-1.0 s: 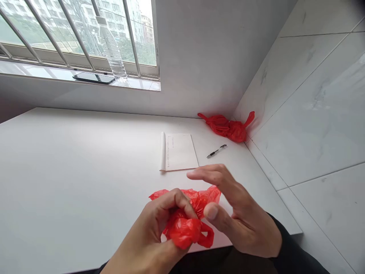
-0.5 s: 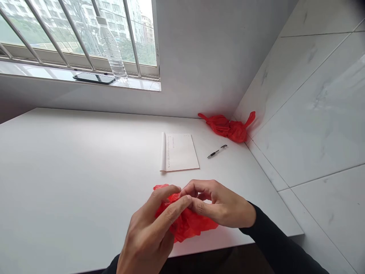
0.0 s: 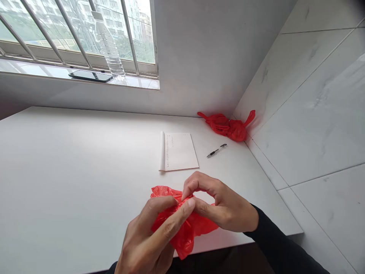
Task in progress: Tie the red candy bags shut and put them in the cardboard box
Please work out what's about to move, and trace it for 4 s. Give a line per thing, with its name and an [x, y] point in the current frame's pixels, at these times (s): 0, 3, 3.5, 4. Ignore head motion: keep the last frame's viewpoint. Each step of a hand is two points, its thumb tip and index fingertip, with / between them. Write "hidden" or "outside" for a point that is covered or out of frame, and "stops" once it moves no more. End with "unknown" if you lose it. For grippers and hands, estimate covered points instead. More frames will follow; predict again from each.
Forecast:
red plastic candy bag: [184, 217] [176, 202] [178, 209] [184, 207]
right hand: [189, 206]/[184, 204] [188, 182]/[181, 189] [192, 180]/[183, 187] [205, 180]/[196, 182]

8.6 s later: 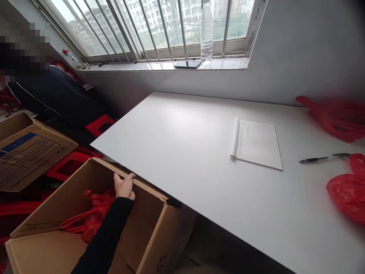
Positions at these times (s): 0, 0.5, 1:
red plastic candy bag: hidden outside [327, 179]

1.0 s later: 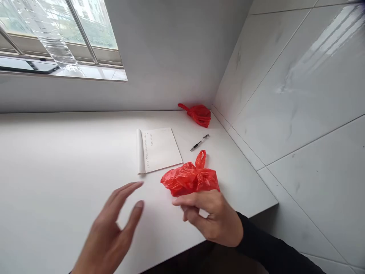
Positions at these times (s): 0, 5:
red plastic candy bag: [191, 180] [161, 226]
right hand: [186, 208]/[173, 202] [196, 201]/[189, 206]

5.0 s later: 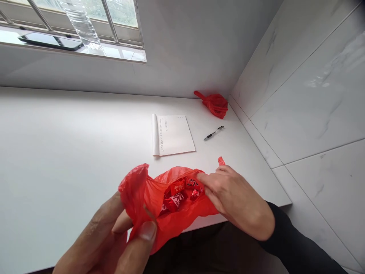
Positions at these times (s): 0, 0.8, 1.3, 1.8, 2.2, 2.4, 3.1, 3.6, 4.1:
red plastic candy bag: [174, 202] hidden hidden [186, 217] [188, 221] [187, 216] [189, 224] [180, 220] [182, 222]
right hand: [209, 184]/[201, 188] [218, 176]/[221, 156] [223, 169]/[214, 147] [193, 215]/[177, 210] [190, 194]/[183, 172] [206, 180]/[207, 171] [197, 180]/[194, 173] [187, 194]/[177, 165] [183, 190]/[165, 179]

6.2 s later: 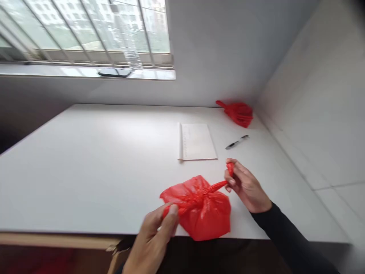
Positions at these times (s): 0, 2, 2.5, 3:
red plastic candy bag: [201, 209] outside hidden hidden
left hand: [176, 208]/[172, 235] outside unknown

